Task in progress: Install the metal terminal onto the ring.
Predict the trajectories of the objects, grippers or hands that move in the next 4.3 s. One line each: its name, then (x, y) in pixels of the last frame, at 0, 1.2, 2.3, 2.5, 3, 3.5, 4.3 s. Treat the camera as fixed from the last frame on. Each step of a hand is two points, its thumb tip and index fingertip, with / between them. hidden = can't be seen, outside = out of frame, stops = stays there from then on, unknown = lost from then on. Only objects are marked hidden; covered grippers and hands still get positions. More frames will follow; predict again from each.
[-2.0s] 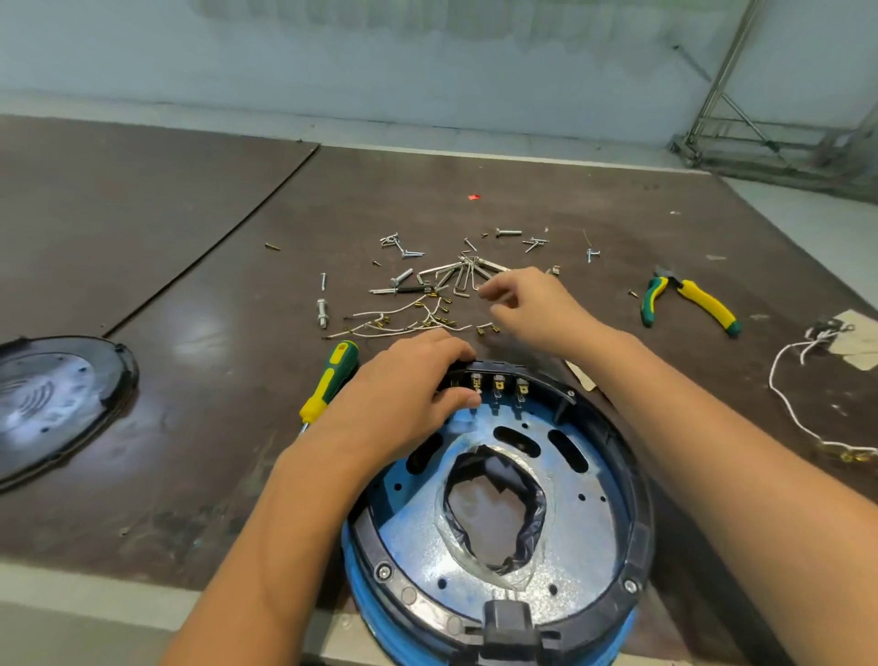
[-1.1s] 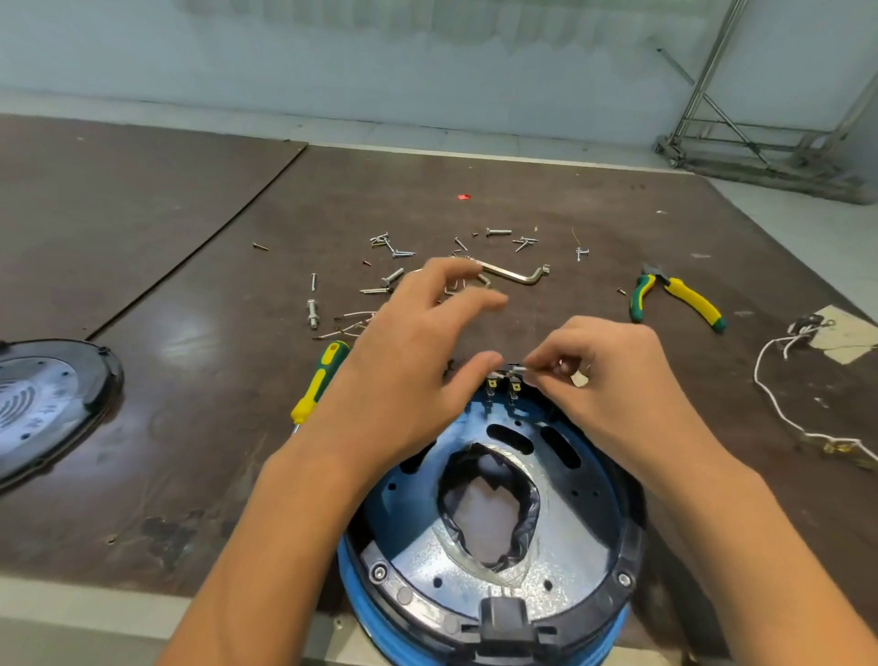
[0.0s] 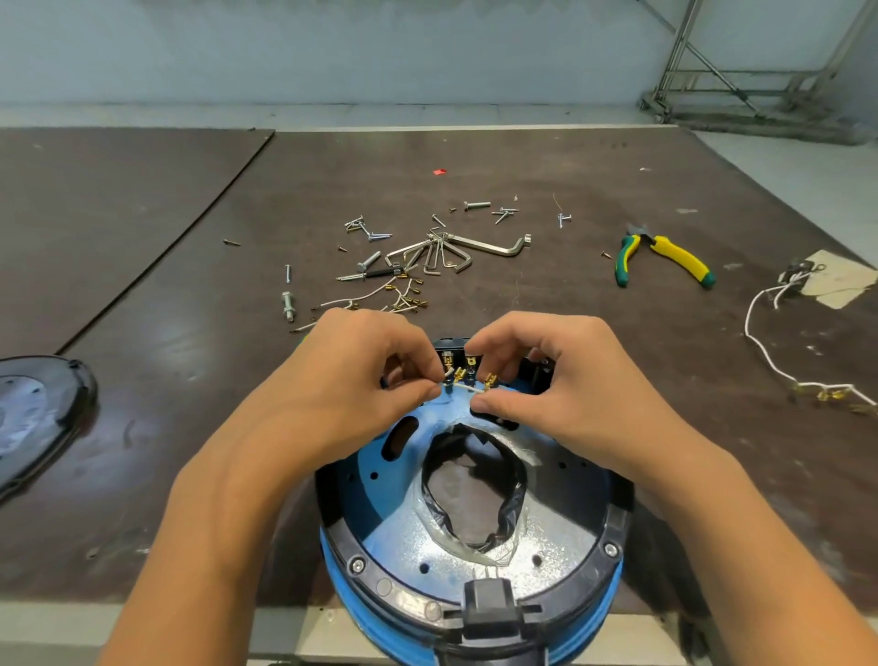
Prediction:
short white wire with brass terminals: (464, 387) (442, 402) (443, 390) (445, 388) (440, 386) (440, 384) (433, 384)
left hand: (436, 387)/(444, 382) (439, 410)/(425, 407) (434, 400)/(429, 402) (434, 398)/(430, 399) (428, 397)/(426, 398) (425, 391)/(420, 394) (420, 390)/(428, 315)
right hand: (469, 403)/(467, 355) (459, 391)/(458, 313) (452, 385)/(441, 322) (456, 384)/(442, 326) (452, 385)/(442, 327) (451, 385)/(440, 325) (454, 384)/(443, 386)

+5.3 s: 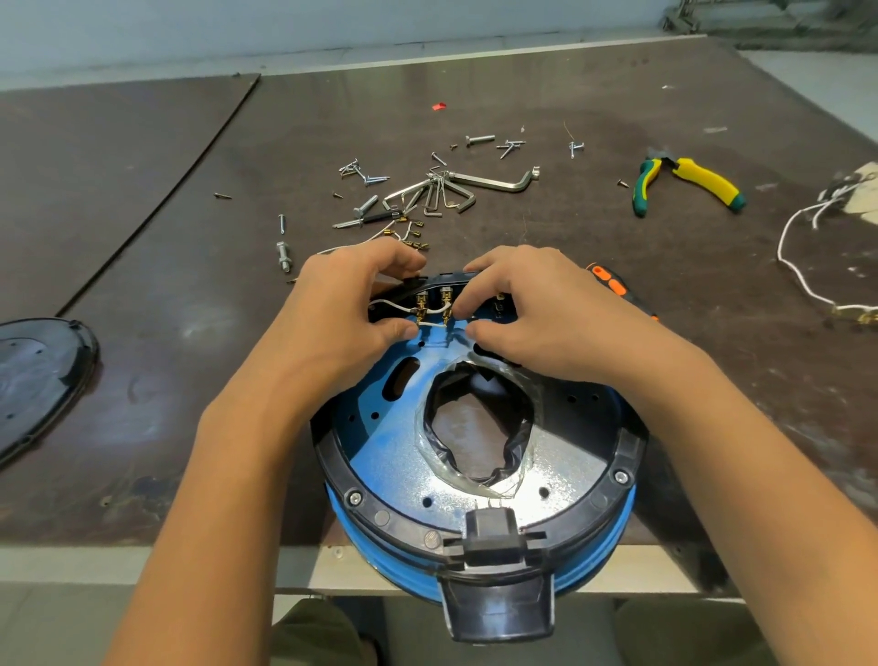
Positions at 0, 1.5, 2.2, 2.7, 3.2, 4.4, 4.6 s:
round blue and black cooker lid with ring: (479, 426) (482, 426) (482, 427) (482, 424) (480, 425) (486, 406) (483, 404)
short white wire with brass terminals: (432, 324) (436, 326) (441, 320) (453, 325) (453, 321) (421, 308) (421, 308)
left hand: (413, 331)/(425, 260) (439, 341)/(440, 267) (441, 325)/(441, 270) (460, 325)/(446, 273) (458, 317)/(445, 270) (384, 293)/(393, 287) (394, 310)/(388, 274)
right hand: (464, 321)/(444, 315) (434, 343)/(433, 275) (443, 321)/(432, 278) (456, 308)/(433, 274) (450, 308)/(436, 277) (449, 251)/(432, 237) (406, 229)/(388, 223)

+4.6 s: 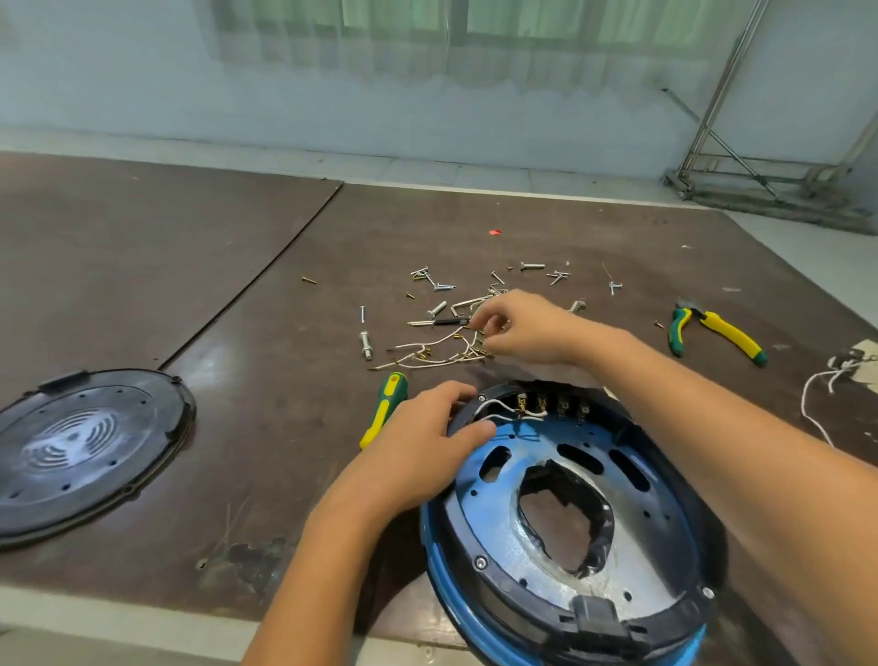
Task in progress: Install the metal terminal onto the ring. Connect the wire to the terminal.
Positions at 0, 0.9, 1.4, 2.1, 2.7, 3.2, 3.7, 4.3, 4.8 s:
longer white wire with brass terminals: (440, 341) (452, 352) (499, 330) (494, 337) (497, 324) (557, 340) (608, 380) (591, 399) (595, 401)
left hand: (493, 419)/(481, 384) (407, 378)/(422, 374) (434, 376)/(443, 362) (487, 348)/(493, 337) (476, 366)/(476, 341) (510, 361)/(513, 339) (606, 392)/(626, 374) (599, 414)/(596, 415) (578, 422)/(602, 411)
right hand: (489, 344)/(472, 335) (467, 358)/(451, 347) (494, 312)/(485, 289) (496, 324)/(485, 293) (503, 316)/(493, 303) (589, 333)/(573, 313) (588, 408)/(579, 390) (611, 408)/(602, 398) (618, 400)/(620, 388)

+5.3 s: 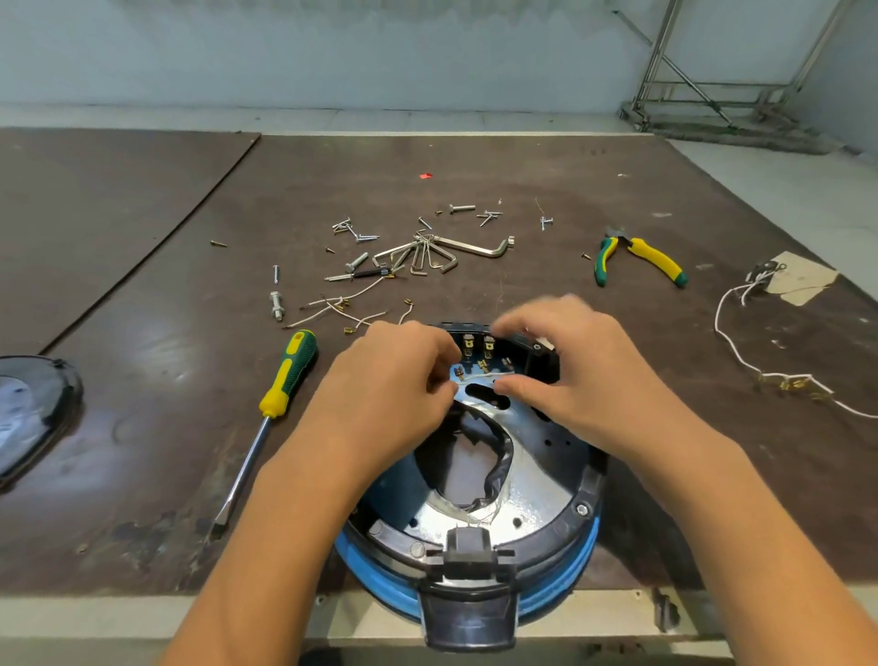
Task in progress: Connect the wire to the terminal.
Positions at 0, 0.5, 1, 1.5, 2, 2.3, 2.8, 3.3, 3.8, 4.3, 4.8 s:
left hand: (457, 378)/(467, 352) (442, 376)/(454, 365) (440, 376)/(449, 370) (435, 375)/(439, 377) (433, 376)/(437, 378) (434, 378)/(437, 381) (438, 377)/(438, 384) (430, 373)/(437, 380) (432, 370)/(436, 381) (433, 365)/(438, 365) (431, 363)/(443, 358)
right hand: (494, 388)/(493, 328) (487, 395)/(475, 313) (486, 380)/(471, 316) (494, 378)/(475, 312) (493, 372)/(474, 319) (492, 370)/(474, 321) (492, 375)/(475, 322) (492, 370)/(476, 323) (493, 371)/(475, 324) (492, 369)/(475, 329) (490, 366)/(464, 323)

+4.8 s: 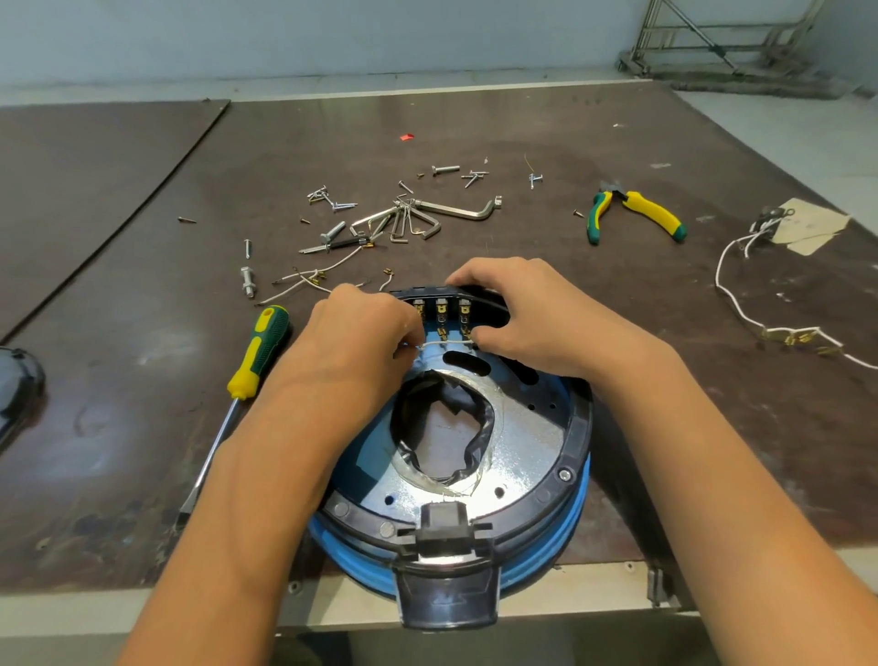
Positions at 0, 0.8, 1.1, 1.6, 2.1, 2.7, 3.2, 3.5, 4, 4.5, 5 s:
left hand: (406, 333)/(420, 327) (467, 358)/(447, 327) (441, 343)/(431, 336) (437, 342)/(438, 346) (441, 354)/(448, 354) (437, 351)/(430, 345) (437, 351)/(434, 348) (443, 349)/(441, 343) (455, 348)/(447, 295) (452, 345)/(453, 243) (450, 344)/(452, 252)

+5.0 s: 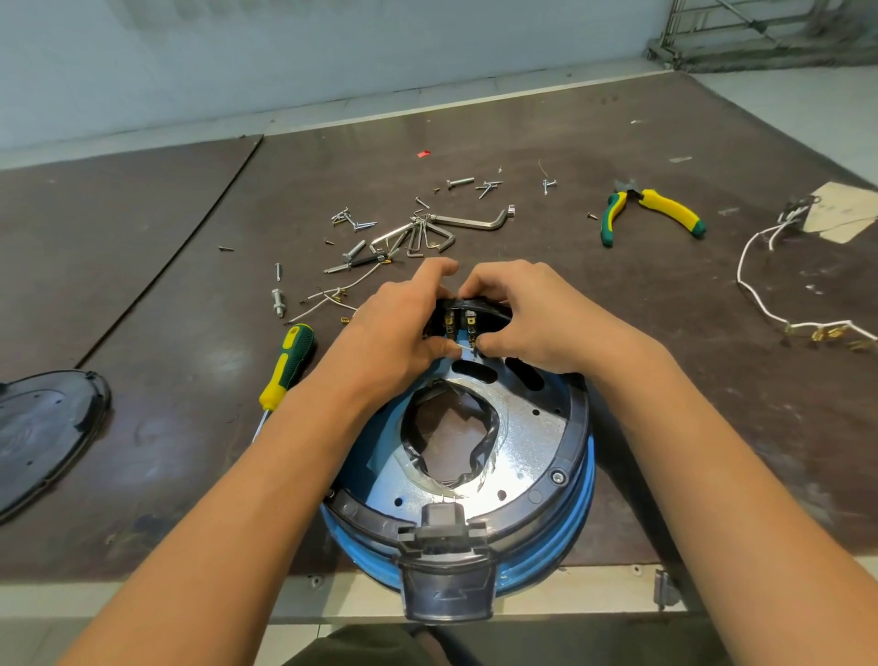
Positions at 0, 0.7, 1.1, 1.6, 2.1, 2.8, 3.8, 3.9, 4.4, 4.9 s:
longer white wire with brass terminals: (466, 346) (465, 347) (461, 343) (447, 342) stops
left hand: (458, 353)/(456, 266) (458, 352)/(455, 258) (461, 351)/(448, 258) (416, 365)/(409, 301) (419, 360)/(432, 340) (417, 361)/(423, 357) (428, 363)/(430, 359) (425, 362)/(428, 353) (427, 353)/(422, 352) (432, 363)/(434, 354)
right hand: (473, 347)/(455, 305) (476, 342)/(458, 308) (462, 353)/(445, 302) (462, 348)/(443, 305) (472, 349)/(441, 307) (471, 349)/(445, 298) (466, 345)/(438, 286) (465, 344)/(436, 282) (464, 340)/(435, 286) (470, 345)/(431, 289)

